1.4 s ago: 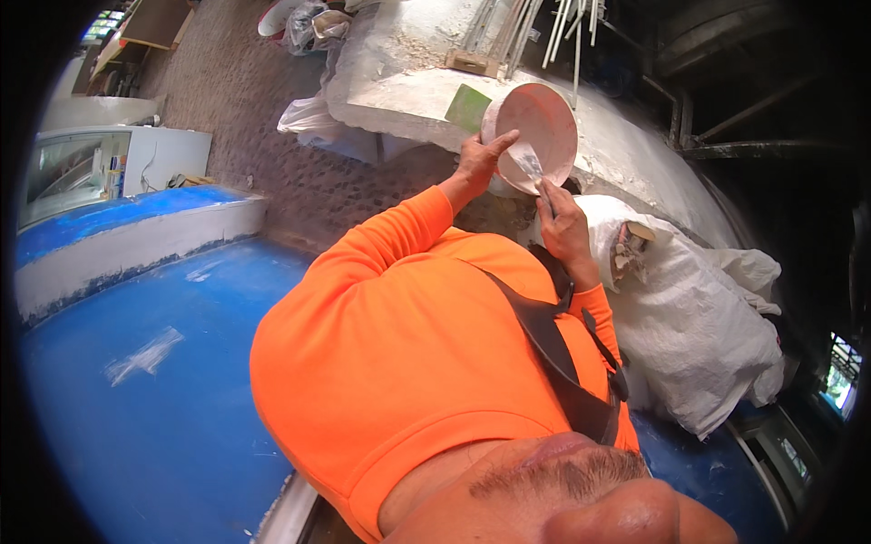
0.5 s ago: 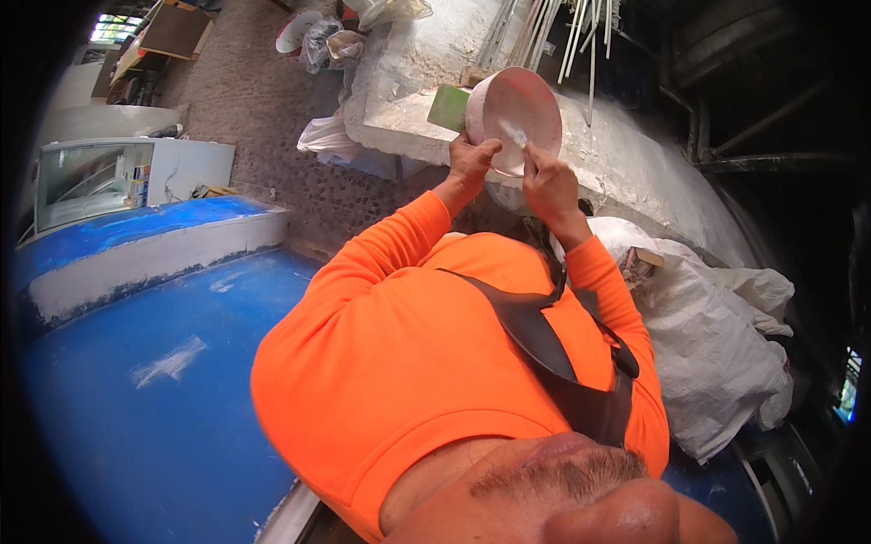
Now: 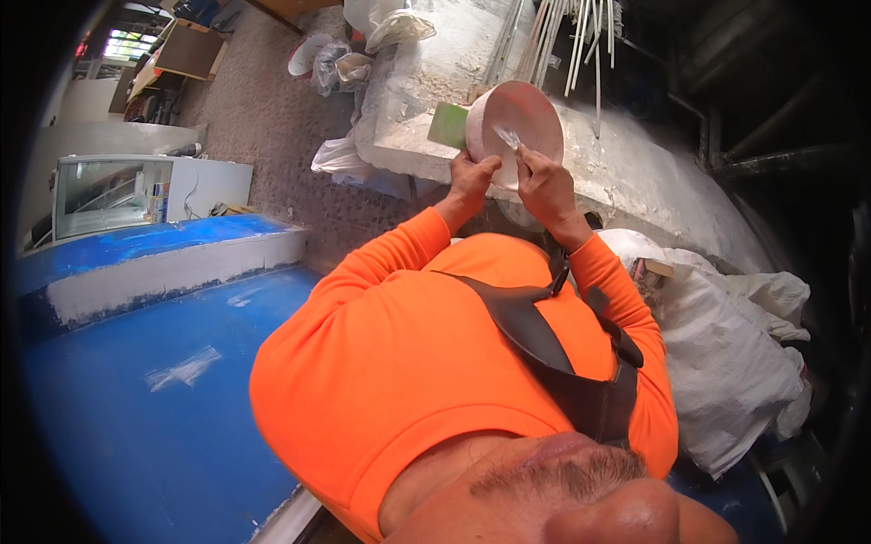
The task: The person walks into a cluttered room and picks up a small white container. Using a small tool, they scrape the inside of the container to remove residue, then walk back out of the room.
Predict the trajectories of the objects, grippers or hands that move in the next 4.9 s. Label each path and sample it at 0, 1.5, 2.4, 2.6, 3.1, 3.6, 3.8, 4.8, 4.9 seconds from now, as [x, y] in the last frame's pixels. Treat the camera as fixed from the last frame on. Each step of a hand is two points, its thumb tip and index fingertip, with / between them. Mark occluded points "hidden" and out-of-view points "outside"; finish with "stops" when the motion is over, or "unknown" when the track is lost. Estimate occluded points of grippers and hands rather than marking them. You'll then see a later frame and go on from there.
round pinkish-white plastic container: [516, 131] [487, 97] [490, 97] [490, 94] [489, 99] [473, 89] [469, 80] [483, 79] [480, 78]
metal putty knife: [513, 143] [503, 114] [496, 95] [498, 95] [494, 91] [503, 102] [473, 120] [503, 108] [491, 122]
green flat plastic spreader: [449, 125] [417, 96] [421, 95] [421, 88] [421, 98] [405, 89] [403, 90] [424, 83] [422, 83]
left hand: [499, 158]/[494, 147] [467, 117]/[468, 109] [472, 123]/[471, 113] [468, 116]/[468, 108] [472, 128]/[471, 118] [458, 116]/[457, 106] [459, 110]/[455, 101] [475, 113]/[464, 98] [475, 109]/[462, 94]
right hand: [521, 157]/[520, 147] [502, 133]/[506, 123] [500, 109]/[502, 96] [504, 111]/[506, 100] [498, 106]/[500, 97] [503, 121]/[504, 113] [489, 132]/[488, 120] [503, 119]/[506, 109] [495, 125]/[497, 115]

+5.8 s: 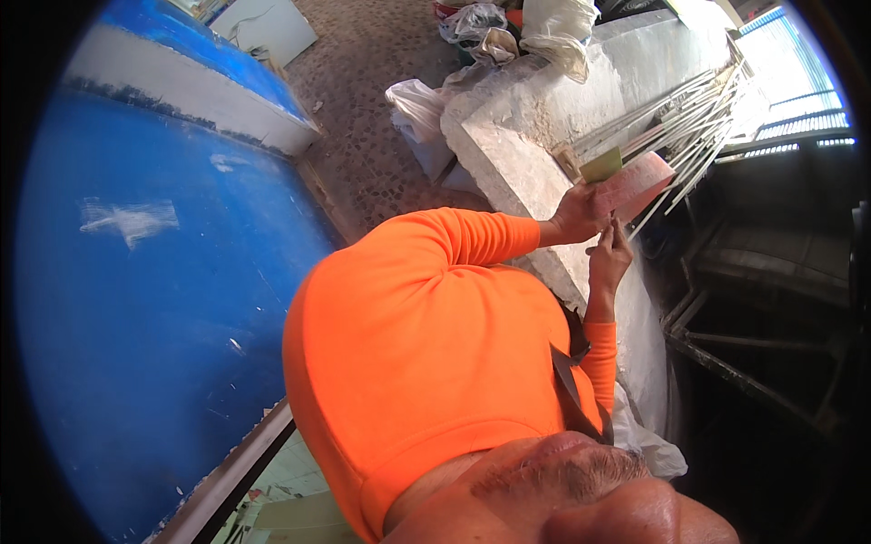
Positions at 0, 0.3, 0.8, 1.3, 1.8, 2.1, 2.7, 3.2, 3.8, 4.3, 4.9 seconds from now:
round pinkish-white plastic container: [633, 188] [627, 183] [616, 175] [626, 187] [627, 186] [631, 194] [628, 196] [621, 201] [624, 205] [617, 210] [606, 212]
metal putty knife: [614, 222] [610, 219] [595, 213] [613, 225] [639, 244] [626, 215] [624, 222] [639, 228] [644, 223] [642, 253] [586, 256]
green flat plastic spreader: [600, 166] [597, 168] [573, 144] [581, 144] [587, 128] [600, 128] [608, 123] [601, 128] [605, 132] [605, 131] [598, 135]
left hand: [610, 213]/[618, 184] [604, 212]/[609, 178] [593, 200]/[591, 183] [597, 199]/[598, 185] [605, 165]/[607, 159] [612, 161]/[615, 163] [620, 168]/[615, 166] [610, 169]/[608, 171] [614, 175]/[615, 176] [612, 171]/[610, 171] [607, 169]/[602, 170]
right hand: [612, 222]/[614, 211] [606, 216]/[607, 206] [600, 220]/[605, 209] [607, 233]/[613, 218] [628, 239]/[632, 234] [619, 233]/[630, 219] [614, 252]/[621, 229] [632, 253]/[640, 238] [637, 241]/[640, 230] [637, 260]/[638, 255] [592, 266]/[583, 265]

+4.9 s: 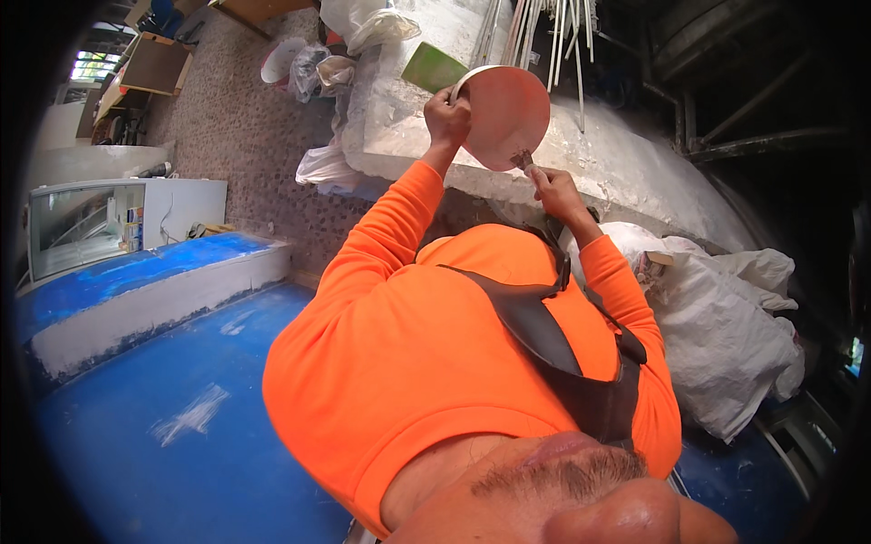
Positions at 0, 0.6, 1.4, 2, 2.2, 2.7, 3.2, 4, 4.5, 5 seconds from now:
round pinkish-white plastic container: [502, 117] [508, 109] [506, 100] [507, 101] [498, 109] [499, 142] [638, 190] [707, 314] [712, 235] [567, 139]
metal putty knife: [527, 165] [548, 142] [539, 148] [523, 160] [509, 149] [491, 169] [630, 237] [667, 343] [688, 284] [548, 206]
green flat plastic spreader: [433, 69] [440, 56] [435, 58] [431, 63] [422, 92] [429, 128] [420, 147] [451, 138] [491, 122] [505, 95]
left hand: [466, 85]/[467, 89] [470, 77]/[468, 78] [463, 78]/[462, 78] [463, 75]/[462, 77] [456, 94]/[459, 100] [455, 120]/[472, 122] [438, 138]/[430, 148] [465, 133]/[455, 140] [496, 119]/[492, 123] [523, 101]/[540, 112]
right hand: [537, 167]/[532, 173] [555, 148]/[550, 149] [542, 156]/[540, 169] [530, 157]/[532, 170] [518, 173]/[529, 166] [506, 187]/[511, 174] [620, 226]/[627, 229] [686, 350]/[685, 343] [681, 267]/[683, 269] [574, 210]/[578, 197]

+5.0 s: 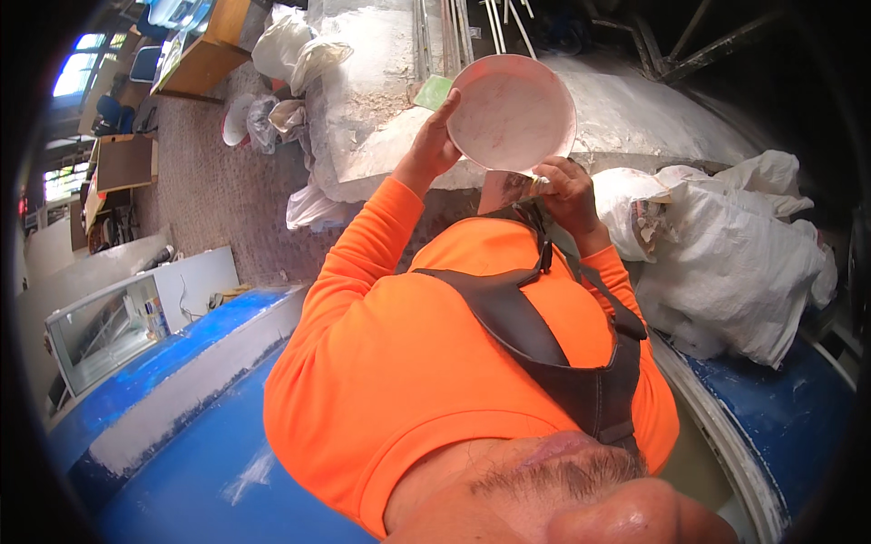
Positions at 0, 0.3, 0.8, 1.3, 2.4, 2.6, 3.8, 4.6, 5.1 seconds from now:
round pinkish-white plastic container: [510, 113] [493, 117] [488, 131] [491, 165] [491, 174] [494, 165] [495, 158] [491, 169] [494, 168]
metal putty knife: [513, 188] [565, 129] [562, 122] [543, 170] [545, 192] [562, 164] [569, 162] [556, 188] [566, 181]
green flat plastic spreader: [434, 92] [417, 100] [422, 88] [456, 98] [458, 108] [458, 96] [457, 92] [462, 106] [464, 103]
left hand: [452, 92]/[477, 94] [439, 108]/[460, 104] [460, 117]/[461, 116] [471, 146]/[468, 144] [475, 157]/[472, 151] [477, 152]/[473, 147] [475, 146]/[473, 140] [472, 157]/[469, 151] [475, 157]/[471, 151]
right hand: [542, 182]/[540, 169] [555, 166]/[572, 141] [576, 155]/[584, 135] [572, 188]/[566, 167] [567, 206]/[566, 183] [573, 199]/[574, 175] [584, 196]/[586, 174] [580, 205]/[578, 184] [583, 214]/[582, 194]

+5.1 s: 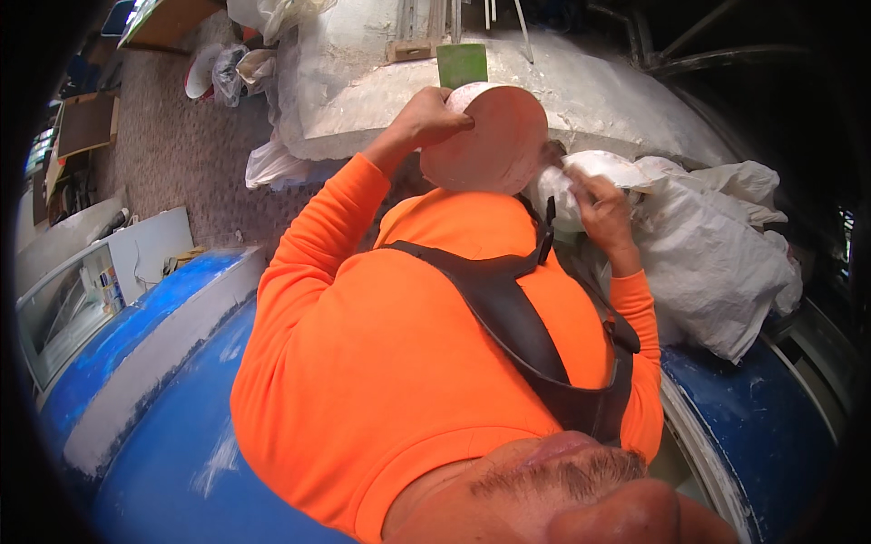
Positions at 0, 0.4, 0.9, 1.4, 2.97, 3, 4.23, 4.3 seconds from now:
round pinkish-white plastic container: [485, 137] [482, 140] [485, 138] [488, 132] [509, 87] [513, 90] [487, 143] [487, 141]
metal putty knife: [557, 159] [559, 154] [557, 160] [558, 154] [562, 104] [563, 104] [545, 165] [554, 156]
green flat plastic spreader: [461, 65] [461, 67] [466, 65] [459, 55] [410, 51] [415, 52] [495, 64] [490, 59]
left hand: [466, 123]/[460, 117] [467, 124]/[463, 117] [467, 122]/[463, 116] [468, 112]/[461, 105] [460, 82]/[460, 73] [463, 84]/[465, 75] [494, 117]/[500, 108] [492, 116]/[498, 106]
right hand: [570, 195]/[572, 175] [571, 195]/[574, 172] [577, 184]/[572, 162] [570, 184]/[569, 162] [546, 134]/[552, 135] [546, 135]/[552, 134] [564, 186]/[561, 163] [566, 184]/[565, 162]

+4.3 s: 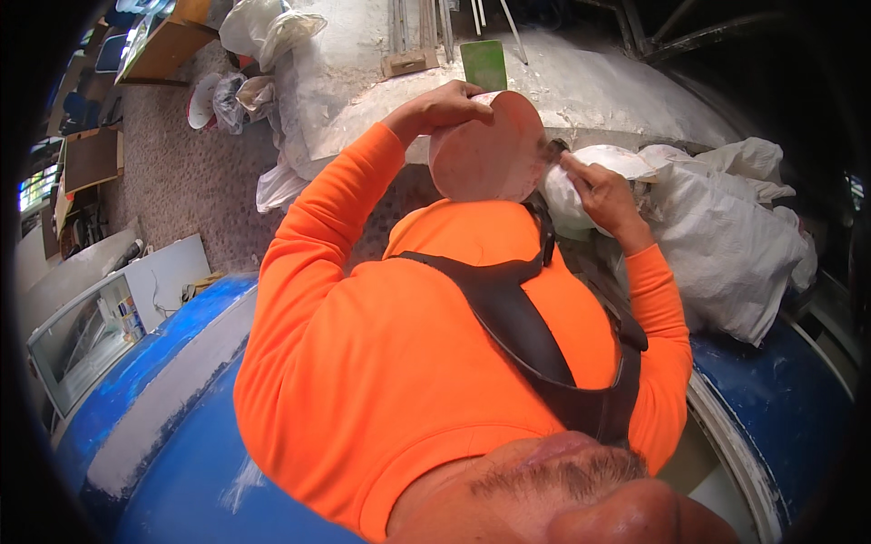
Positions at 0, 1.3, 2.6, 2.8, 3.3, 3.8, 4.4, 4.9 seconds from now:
round pinkish-white plastic container: [489, 147] [485, 145] [480, 147] [484, 145] [485, 145] [486, 148] [473, 125] [492, 108]
metal putty knife: [557, 155] [551, 149] [552, 167] [564, 131] [546, 134] [541, 114] [541, 146] [556, 86]
green flat plastic spreader: [483, 65] [473, 62] [472, 69] [470, 63] [470, 63] [473, 63] [416, 49] [401, 57]
left hand: [491, 121]/[497, 111] [475, 114]/[484, 96] [469, 117]/[482, 102] [470, 116]/[483, 101] [473, 114]/[485, 100] [474, 116]/[487, 98] [438, 97]/[448, 79] [452, 109]/[440, 67]
right hand: [571, 182]/[568, 161] [565, 177]/[561, 162] [580, 179]/[572, 159] [584, 164]/[578, 141] [573, 162]/[561, 137] [570, 147]/[560, 128] [561, 171]/[559, 148] [543, 121]/[550, 112]

